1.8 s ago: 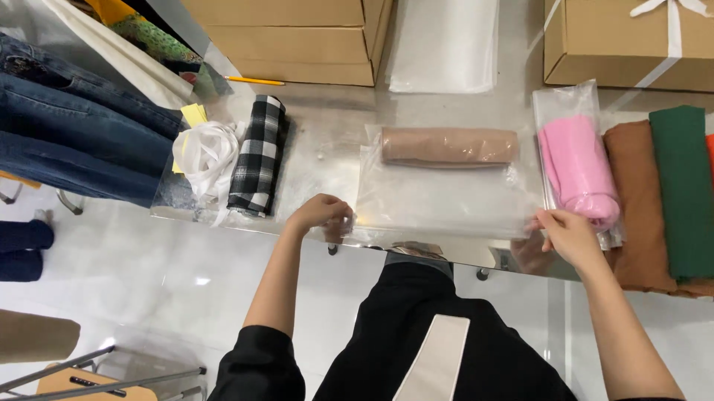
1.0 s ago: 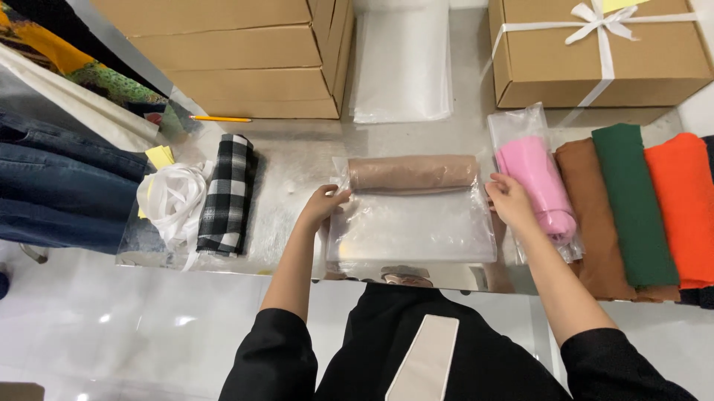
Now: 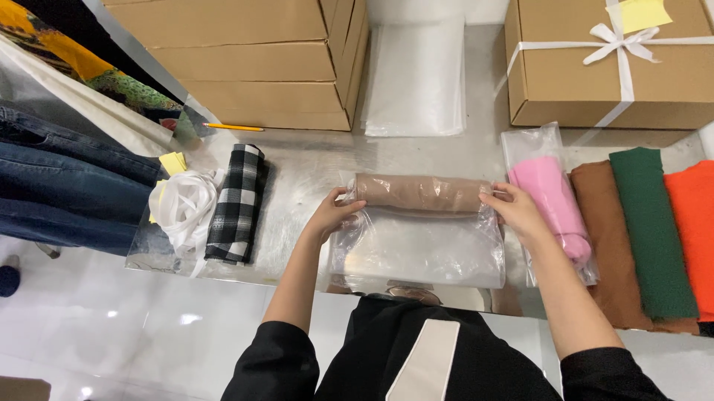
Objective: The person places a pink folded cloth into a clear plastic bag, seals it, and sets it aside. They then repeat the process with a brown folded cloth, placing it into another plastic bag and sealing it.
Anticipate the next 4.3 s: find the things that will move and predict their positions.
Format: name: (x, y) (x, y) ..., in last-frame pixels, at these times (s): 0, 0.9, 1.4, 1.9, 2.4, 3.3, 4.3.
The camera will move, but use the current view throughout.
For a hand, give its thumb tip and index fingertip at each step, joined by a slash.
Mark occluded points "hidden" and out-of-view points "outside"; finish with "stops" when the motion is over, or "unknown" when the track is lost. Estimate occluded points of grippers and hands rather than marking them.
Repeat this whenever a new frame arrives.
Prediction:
brown rolled cloth in clear plastic bag: (422, 208) (415, 227) (415, 225) (415, 234) (413, 238) (419, 233) (420, 204)
left hand: (366, 203)/(353, 191) (338, 240)/(335, 230) (332, 245)/(335, 250) (334, 261)/(332, 268) (345, 278)/(343, 280) (382, 269)/(379, 250) (404, 249)/(389, 223)
right hand: (479, 195)/(493, 186) (489, 265)/(495, 258) (491, 284)/(490, 280) (492, 299)/(499, 298) (430, 239)/(437, 218) (433, 249)/(439, 240) (441, 230)/(442, 214)

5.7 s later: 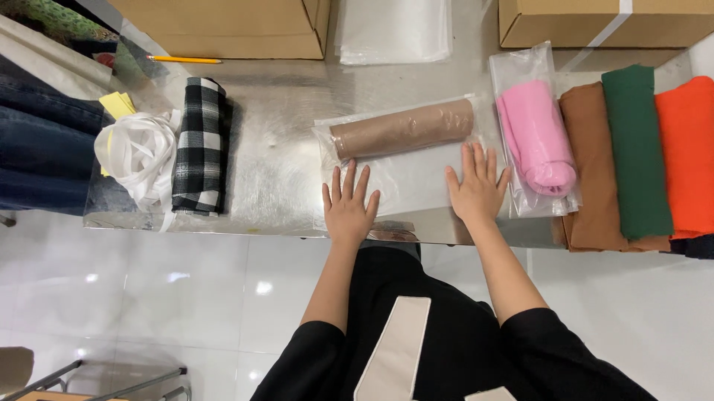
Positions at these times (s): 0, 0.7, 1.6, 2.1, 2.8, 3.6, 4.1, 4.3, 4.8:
brown rolled cloth in clear plastic bag: (405, 141) (402, 145) (402, 149) (397, 180) (398, 177) (399, 128) (393, 172) (393, 174) (390, 181)
left hand: (378, 193)/(367, 168) (361, 197)/(348, 170) (320, 189)/(312, 190) (316, 238)/(305, 237) (318, 193)/(318, 195) (304, 140)/(302, 146) (310, 166)/(310, 173) (313, 174)/(312, 176) (303, 177)/(307, 191)
right hand: (449, 169)/(465, 146) (456, 198)/(489, 172) (463, 182)/(477, 178) (466, 212)/(474, 209) (474, 190)/(477, 188) (493, 143)/(493, 146) (474, 191)/(471, 194) (472, 198)/(471, 198) (417, 178)/(431, 146)

